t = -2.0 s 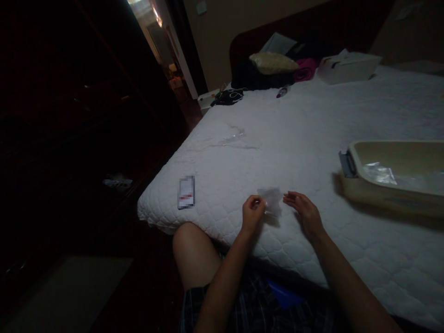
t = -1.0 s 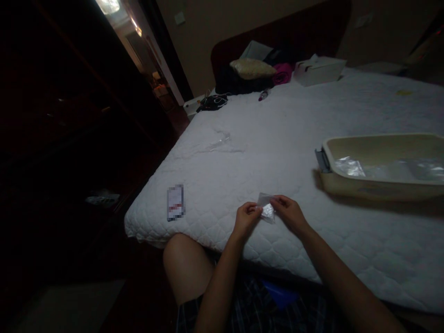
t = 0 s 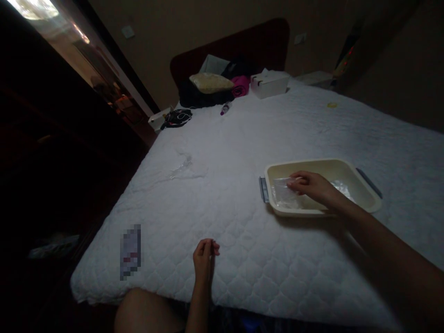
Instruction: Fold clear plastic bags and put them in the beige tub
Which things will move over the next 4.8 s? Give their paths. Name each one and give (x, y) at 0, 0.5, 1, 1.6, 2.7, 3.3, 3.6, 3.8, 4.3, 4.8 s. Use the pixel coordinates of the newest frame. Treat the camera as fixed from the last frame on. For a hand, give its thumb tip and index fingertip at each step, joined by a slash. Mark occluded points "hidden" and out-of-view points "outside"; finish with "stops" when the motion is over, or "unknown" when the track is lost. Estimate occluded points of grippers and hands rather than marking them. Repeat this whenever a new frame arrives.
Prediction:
small folded clear plastic bag: (285, 192) (283, 195) (278, 198) (280, 194) hidden hidden hidden hidden hidden hidden
large crinkled clear plastic bag: (182, 166) (182, 166) (182, 166) (182, 166) (182, 166) (185, 174) (201, 191) (209, 208) (228, 241) (214, 247)
left hand: (211, 240)/(213, 242) (211, 238)/(213, 242) (210, 238)/(213, 242) (210, 238)/(213, 242) (192, 233)/(188, 221) (194, 231)/(190, 219) (192, 230)/(189, 220) (191, 231)/(188, 221) (189, 232)/(188, 224) (210, 254)/(209, 243)
right hand: (287, 184)/(289, 181) (286, 192)/(284, 189) (284, 205)/(276, 198) (256, 206)/(247, 203) (183, 202)/(181, 195) (177, 189)/(181, 189) (192, 205)/(195, 206) (201, 227)/(203, 225) (221, 221)/(218, 218) (206, 232)/(215, 232)

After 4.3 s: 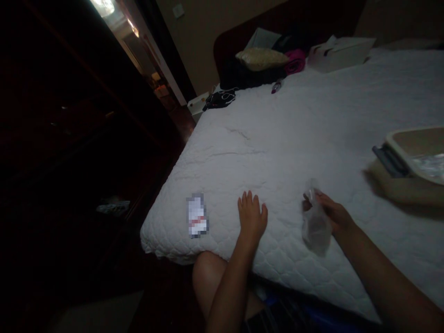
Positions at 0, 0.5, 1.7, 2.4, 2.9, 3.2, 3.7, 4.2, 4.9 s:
large crinkled clear plastic bag: (316, 222) (301, 224) (278, 224) (279, 225) (277, 226) (275, 227) (281, 232) (302, 237) (291, 224)
left hand: (263, 205)/(259, 197) (311, 229)/(296, 218) (275, 208)/(282, 213) (264, 204)/(278, 217) (264, 205)/(277, 215) (260, 206)/(278, 219) (267, 210)/(288, 222) (264, 205)/(277, 208) (269, 208)/(270, 207)
right hand: (314, 195)/(303, 193) (300, 204)/(305, 207) (298, 207)/(292, 201) (297, 208)/(290, 195) (297, 208)/(291, 201) (295, 210)/(290, 195) (293, 212)/(291, 210) (308, 195)/(304, 196) (307, 196)/(299, 193)

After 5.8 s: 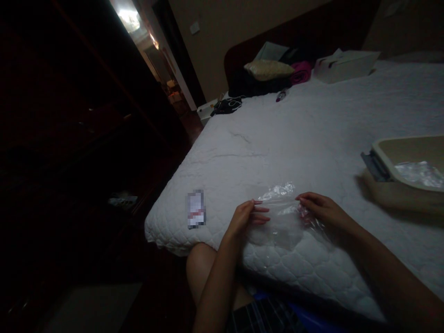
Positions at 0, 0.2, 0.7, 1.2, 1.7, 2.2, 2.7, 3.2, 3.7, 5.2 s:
large crinkled clear plastic bag: (282, 216) (286, 209) (285, 205) (285, 207) (287, 210) (283, 210) (291, 210) (289, 207) (291, 210) (285, 210)
left hand: (255, 200)/(261, 203) (259, 192)/(268, 197) (266, 189)/(267, 193) (264, 190)/(264, 192) (262, 195)/(263, 193) (257, 197)/(252, 186) (275, 208)/(276, 198) (270, 204)/(271, 193) (269, 203)/(272, 196) (255, 218)/(259, 213)
right hand: (298, 199)/(296, 200) (306, 192)/(305, 192) (303, 189)/(302, 192) (312, 188)/(311, 185) (321, 202)/(320, 188) (305, 215)/(299, 203) (320, 246)/(311, 235) (312, 218)/(304, 213) (306, 262)/(296, 256) (305, 207)/(299, 199)

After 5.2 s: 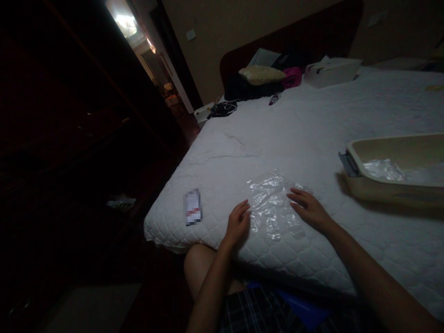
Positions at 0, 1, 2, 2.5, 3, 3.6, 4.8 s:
left hand: (247, 213)/(251, 208) (246, 201)/(249, 196) (250, 217)/(256, 214) (255, 215)/(255, 214) (259, 212)/(255, 212) (262, 217)/(260, 217) (260, 222)/(265, 217)
right hand: (292, 202)/(287, 195) (317, 188)/(317, 184) (260, 232)/(256, 233) (261, 212)/(261, 212) (268, 204)/(267, 199) (271, 205)/(270, 206) (272, 249)/(266, 242)

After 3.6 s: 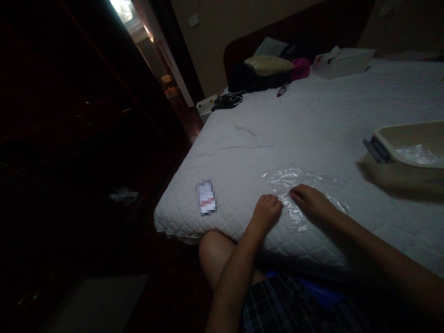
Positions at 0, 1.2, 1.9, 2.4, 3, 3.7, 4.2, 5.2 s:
large crinkled clear plastic bag: (300, 194) (303, 193) (302, 188) stops
left hand: (282, 207)/(278, 207) (281, 211)/(285, 206) (281, 211)/(284, 207) (280, 210)/(283, 207) (281, 210)/(282, 207) (283, 213)/(282, 210) (282, 212)/(281, 210) (293, 216)/(297, 208)
right hand: (292, 194)/(290, 195) (298, 237)/(291, 230) (299, 217)/(290, 217) (286, 191)/(281, 190) (284, 191)/(283, 192) (285, 189)/(280, 189) (286, 192)/(281, 192) (328, 221)/(312, 217)

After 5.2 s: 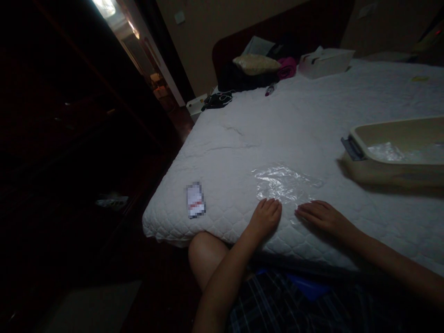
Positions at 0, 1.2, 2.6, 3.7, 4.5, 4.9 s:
left hand: (278, 214)/(282, 206) (279, 215)/(282, 207) (279, 214)/(283, 206) (284, 218)/(287, 207) stops
right hand: (310, 218)/(295, 215) (284, 190)/(280, 183) (276, 186)/(272, 188) (309, 210)/(300, 205) (290, 192)/(285, 185) (288, 193)/(284, 190)

